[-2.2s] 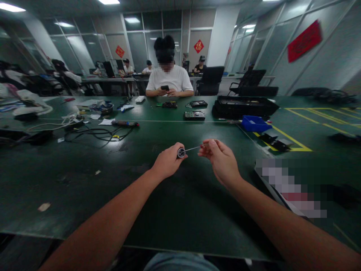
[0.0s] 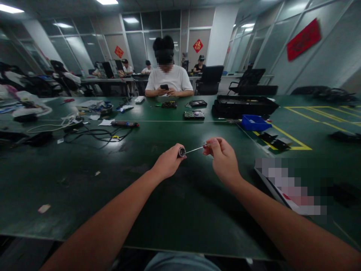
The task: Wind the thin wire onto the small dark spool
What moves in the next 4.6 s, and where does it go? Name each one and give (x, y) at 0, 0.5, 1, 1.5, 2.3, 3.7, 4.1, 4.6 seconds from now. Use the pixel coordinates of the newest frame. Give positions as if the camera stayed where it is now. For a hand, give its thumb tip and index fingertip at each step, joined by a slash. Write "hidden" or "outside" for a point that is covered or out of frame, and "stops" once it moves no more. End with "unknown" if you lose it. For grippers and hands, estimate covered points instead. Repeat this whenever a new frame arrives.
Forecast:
small screwdriver with red-collared handle: (203, 147) (197, 150) (197, 152) (203, 147) (197, 152) (203, 147) stops
small dark round insert: (182, 152) (182, 153) (182, 153) (182, 154) (182, 154) (182, 153) (182, 154) (202, 176)
right hand: (212, 138)/(207, 142) (200, 147)/(200, 150) (201, 151)/(197, 149) (213, 137)/(208, 142) (197, 151)/(204, 155) (211, 141)/(206, 143) stops

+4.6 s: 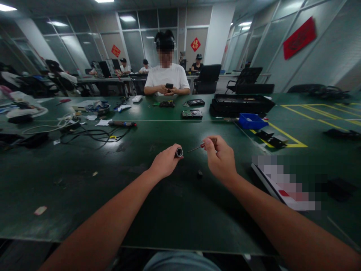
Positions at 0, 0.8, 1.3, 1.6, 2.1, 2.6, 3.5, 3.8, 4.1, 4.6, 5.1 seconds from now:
black cylindrical housing with silver rim: (179, 152) (180, 154) (182, 155) (184, 159) (186, 161) (178, 151) stops
small screwdriver with red-collared handle: (201, 146) (199, 154) (198, 158) (199, 158) (200, 156) (200, 149) (196, 150) (195, 150) (196, 148) (198, 153) (194, 152)
small dark round insert: (200, 174) (196, 172) (187, 159) (186, 159) (187, 161) (179, 150) stops
left hand: (182, 157)/(181, 153) (183, 159)/(183, 155) (187, 160)/(187, 156) (190, 163)/(191, 159) (190, 166)/(192, 162) (183, 155)/(183, 151) stops
right hand: (207, 140)/(204, 143) (198, 173)/(197, 173) (190, 159)/(185, 158) (189, 158)/(186, 155) (189, 158)/(191, 152) (195, 148)/(192, 146) (200, 149)/(196, 147) (197, 148)/(195, 147) (199, 144)/(198, 147) (192, 152)/(196, 152) (195, 150)/(197, 150)

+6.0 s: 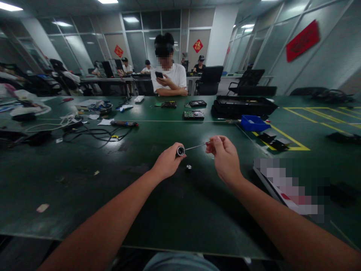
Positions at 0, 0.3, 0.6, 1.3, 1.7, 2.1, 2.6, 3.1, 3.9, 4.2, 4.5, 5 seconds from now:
black cylindrical housing with silver rim: (180, 151) (177, 151) (177, 151) (181, 154) (185, 158) (186, 158) (186, 160) (184, 155) (180, 152) stops
small screwdriver with red-collared handle: (205, 145) (205, 143) (200, 160) (198, 160) (201, 156) (200, 157) (200, 158) (203, 149) (198, 150) (197, 149) (195, 153) (197, 152)
small dark round insert: (189, 168) (189, 168) (189, 168) (188, 159) (188, 158) (187, 158) (188, 160) (185, 155) (181, 151) stops
left hand: (184, 155)/(184, 151) (182, 155)/(181, 151) (181, 154)/(180, 151) (184, 159)/(186, 155) (190, 162)/(191, 158) (188, 162)/(191, 158) (188, 163)/(191, 160) (189, 161)/(189, 156) (187, 155)/(185, 152) stops
right hand: (214, 136)/(210, 139) (214, 138)/(210, 140) (194, 159)/(191, 159) (189, 160)/(186, 159) (189, 157)/(192, 152) (189, 158)/(191, 155) (190, 159)/(191, 155) (198, 150)/(195, 145) (201, 147)/(198, 145) (201, 145)/(199, 147) (196, 149)/(201, 157) (202, 148)/(197, 147)

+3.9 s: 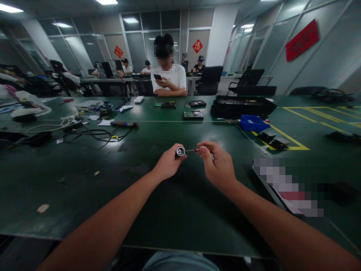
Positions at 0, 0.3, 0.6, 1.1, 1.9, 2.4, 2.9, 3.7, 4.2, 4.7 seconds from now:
small dark round insert: (180, 151) (180, 152) (181, 154) (181, 153) (181, 153) (182, 157) (185, 165) (186, 162) (187, 160) (184, 156)
left hand: (186, 156)/(184, 152) (185, 156)/(184, 152) (186, 158)/(185, 154) (185, 158)/(184, 154) (185, 157)/(184, 154) (184, 160)/(184, 158) (182, 160)/(183, 158) (178, 156)/(177, 153) (179, 156)/(178, 152) (186, 160)/(187, 157)
right hand: (200, 147)/(197, 145) (200, 146)/(198, 147) (195, 149)/(200, 158) (201, 148)/(196, 147) (212, 140)/(205, 143) (200, 147)/(198, 148) (200, 146)/(200, 148) (184, 159)/(184, 153) (189, 164)/(185, 159) (189, 157)/(185, 155)

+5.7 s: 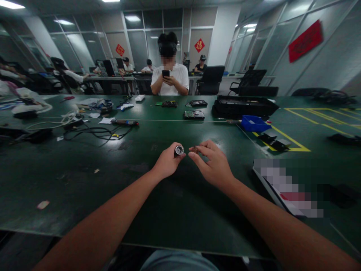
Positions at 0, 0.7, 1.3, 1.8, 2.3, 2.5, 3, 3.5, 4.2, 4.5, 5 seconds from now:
small screwdriver with red-collared handle: (195, 150) (197, 150) (200, 154) (195, 153) (203, 146) (200, 148) (196, 152) (194, 153) (202, 148) (199, 149) (197, 155)
right hand: (193, 153)/(191, 151) (200, 151)/(198, 146) (193, 154)/(200, 156) (198, 155)/(194, 149) (212, 139)/(206, 141) (207, 143)/(203, 143) (196, 150)/(207, 159) (197, 155)/(193, 152) (210, 141)/(205, 143) (206, 145)/(201, 144) (193, 154)/(203, 161)

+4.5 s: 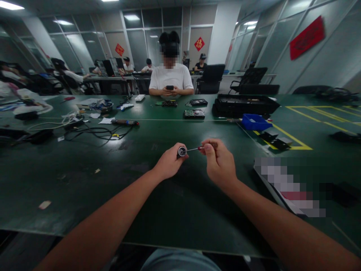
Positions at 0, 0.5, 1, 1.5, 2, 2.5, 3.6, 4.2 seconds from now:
right hand: (206, 144)/(202, 143) (193, 153)/(204, 160) (195, 156)/(193, 153) (201, 150)/(197, 146) (212, 138)/(207, 140) (196, 150)/(202, 152) (208, 140)/(204, 141) (201, 150)/(197, 149)

